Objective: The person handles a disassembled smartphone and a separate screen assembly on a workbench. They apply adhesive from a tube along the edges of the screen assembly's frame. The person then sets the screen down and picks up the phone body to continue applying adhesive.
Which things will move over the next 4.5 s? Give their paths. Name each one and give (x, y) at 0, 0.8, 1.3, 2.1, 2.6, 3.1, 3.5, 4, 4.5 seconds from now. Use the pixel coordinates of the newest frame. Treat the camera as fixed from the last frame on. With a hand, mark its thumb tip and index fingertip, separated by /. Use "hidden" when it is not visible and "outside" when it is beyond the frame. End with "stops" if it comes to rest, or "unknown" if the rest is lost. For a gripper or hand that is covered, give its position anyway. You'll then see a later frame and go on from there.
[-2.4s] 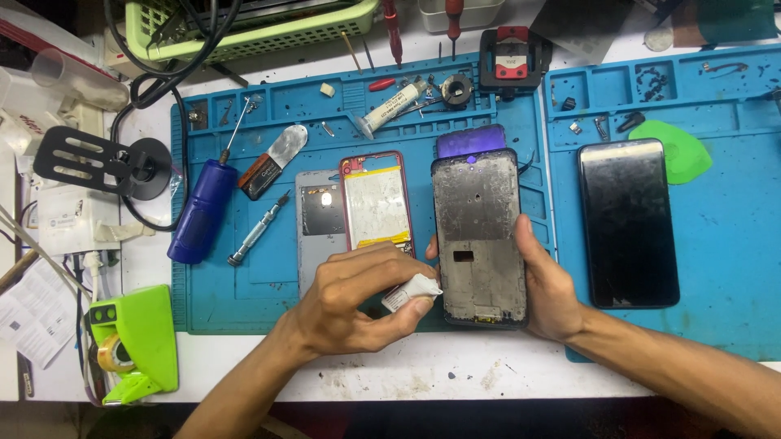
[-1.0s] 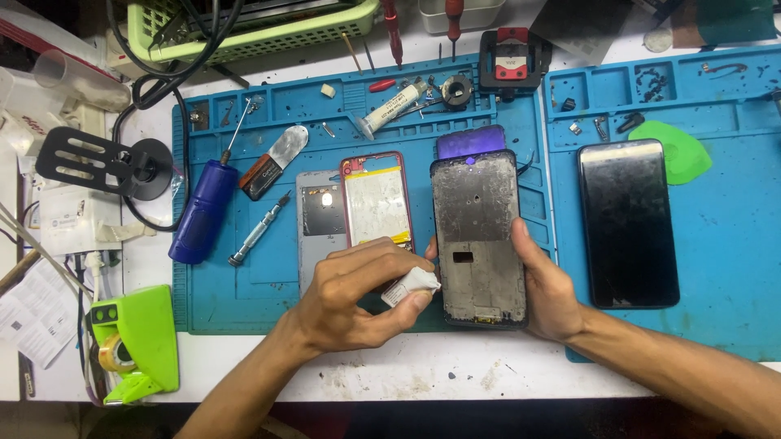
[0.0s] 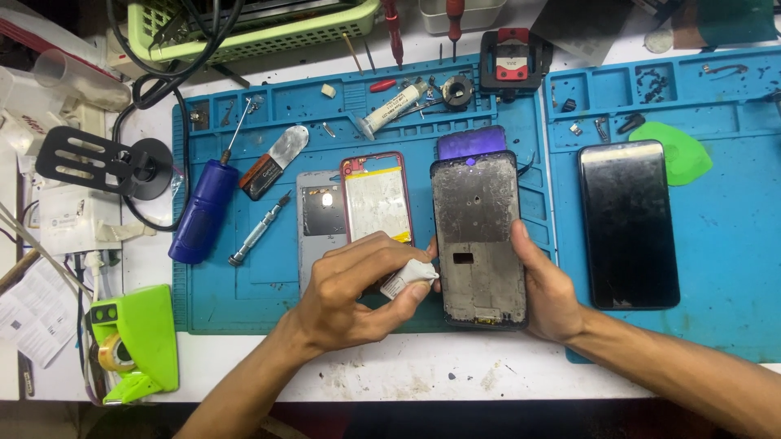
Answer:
white glue tube: (409, 278) (408, 276) (409, 276) (406, 269) (406, 268) (406, 267) (398, 251) (379, 250) (390, 287)
black phone frame with gray metal plate: (478, 240) (478, 240) (477, 240) (478, 241) (478, 241) (477, 241) (477, 241) (488, 228) (525, 209)
left hand: (426, 283)/(425, 262) (425, 278)/(434, 260) (426, 279)/(435, 262) (420, 272)/(430, 252) (420, 269)/(430, 250) (420, 269)/(430, 249) (406, 254)/(413, 235) (368, 247)/(396, 233) (378, 281)/(406, 276)
right hand: (514, 220)/(441, 222) (515, 211)/(436, 226) (511, 212)/(436, 230) (510, 213)/(433, 233) (507, 208)/(434, 230) (508, 212)/(434, 239) (506, 207)/(429, 233) (486, 281)/(454, 198) (477, 293)/(484, 167)

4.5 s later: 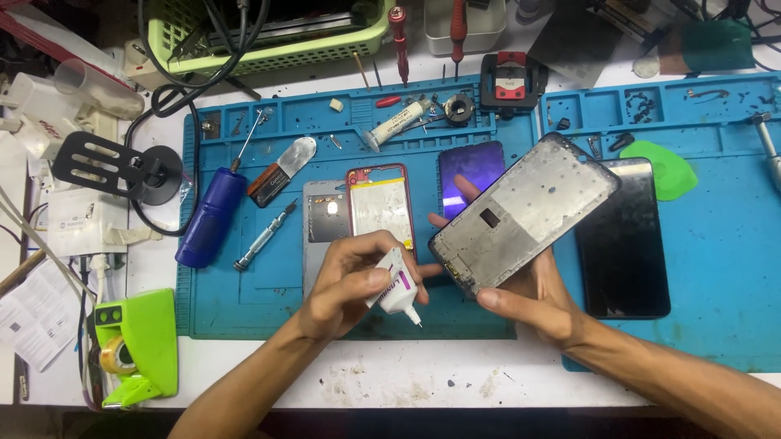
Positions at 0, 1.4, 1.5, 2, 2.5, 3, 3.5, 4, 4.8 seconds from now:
white glue tube: (397, 288) (395, 240) (395, 239) (396, 242) (400, 250) (398, 244) (396, 242) stops
left hand: (386, 280)/(412, 278) (401, 245)/(406, 222) (398, 243)/(405, 222) (402, 247)/(407, 224) (409, 253)/(413, 232) (405, 250)/(410, 226) (399, 246)/(403, 223) stops
right hand: (480, 293)/(486, 178) (473, 251)/(477, 224) stops

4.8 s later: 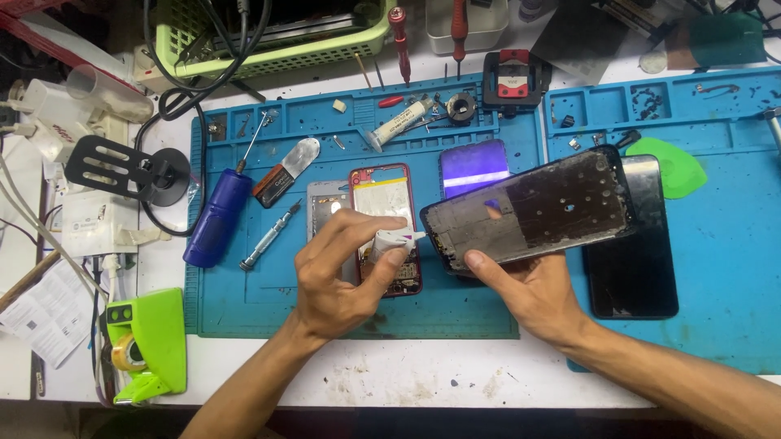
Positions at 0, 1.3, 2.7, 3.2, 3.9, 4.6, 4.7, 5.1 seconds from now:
white glue tube: (394, 239) (390, 236) (387, 231) (390, 236) (406, 254) (419, 270) stops
left hand: (399, 247)/(403, 223) (393, 241)/(394, 219) (390, 238)/(388, 213) (393, 242)/(395, 218) (413, 260)/(419, 238) (429, 276)/(438, 252) stops

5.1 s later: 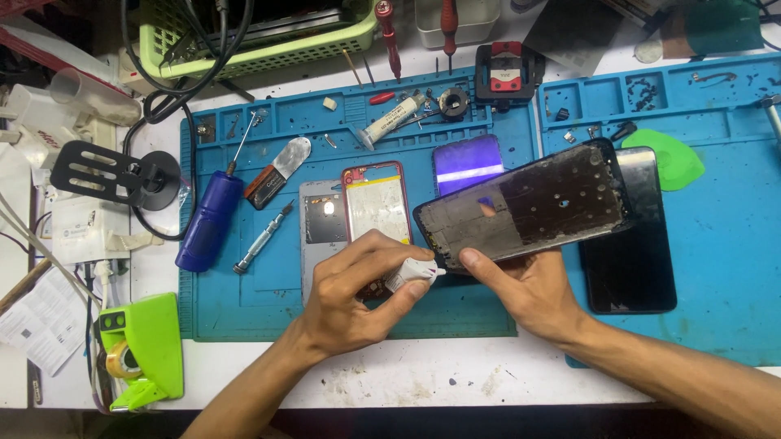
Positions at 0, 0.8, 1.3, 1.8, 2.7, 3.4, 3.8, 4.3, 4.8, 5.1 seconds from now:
white glue tube: (414, 272) (408, 270) (406, 270) (407, 271) (403, 265) (401, 259) (405, 266) (392, 251) (380, 249) (400, 280)
left hand: (423, 279)/(432, 256) (419, 274)/(428, 253) (417, 273)/(426, 251) (417, 274)/(426, 253) (413, 269)/(419, 248) (406, 263)/(412, 241) (416, 271)/(420, 249) (396, 255)/(400, 232) (367, 247)/(390, 234) (381, 277)/(418, 261)
right hand: (466, 247)/(469, 222) (467, 247)/(472, 222) (468, 246)/(472, 221) (467, 247)/(472, 220) (468, 249)/(475, 221) (465, 251)/(471, 220) (466, 248)/(470, 221) (468, 249)/(472, 220) (485, 241)/(481, 211) (492, 235)/(466, 208)

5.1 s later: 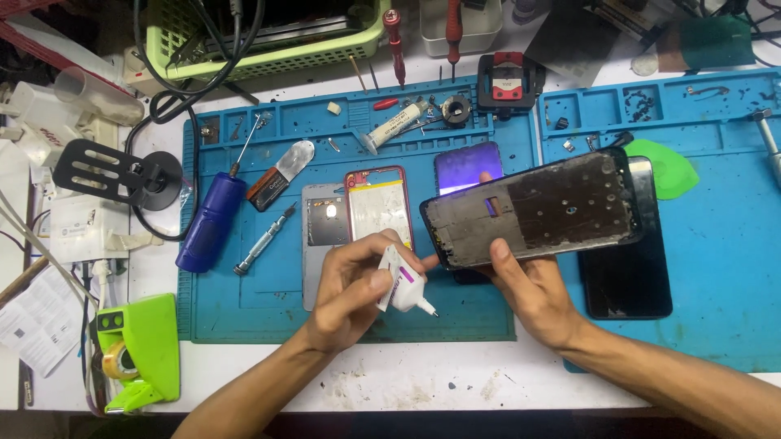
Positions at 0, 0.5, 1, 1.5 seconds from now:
white glue tube: (405, 283) (383, 270) (389, 274) (350, 247)
black phone frame with gray metal plate: (530, 209) (518, 211) (516, 225) (477, 220)
left hand: (387, 279)/(423, 264) (361, 266)/(401, 255) (366, 264)/(404, 255) (326, 246)/(367, 231)
right hand: (495, 240)/(469, 213) (503, 252)/(478, 202) (498, 307)/(477, 207) (507, 331)/(455, 219)

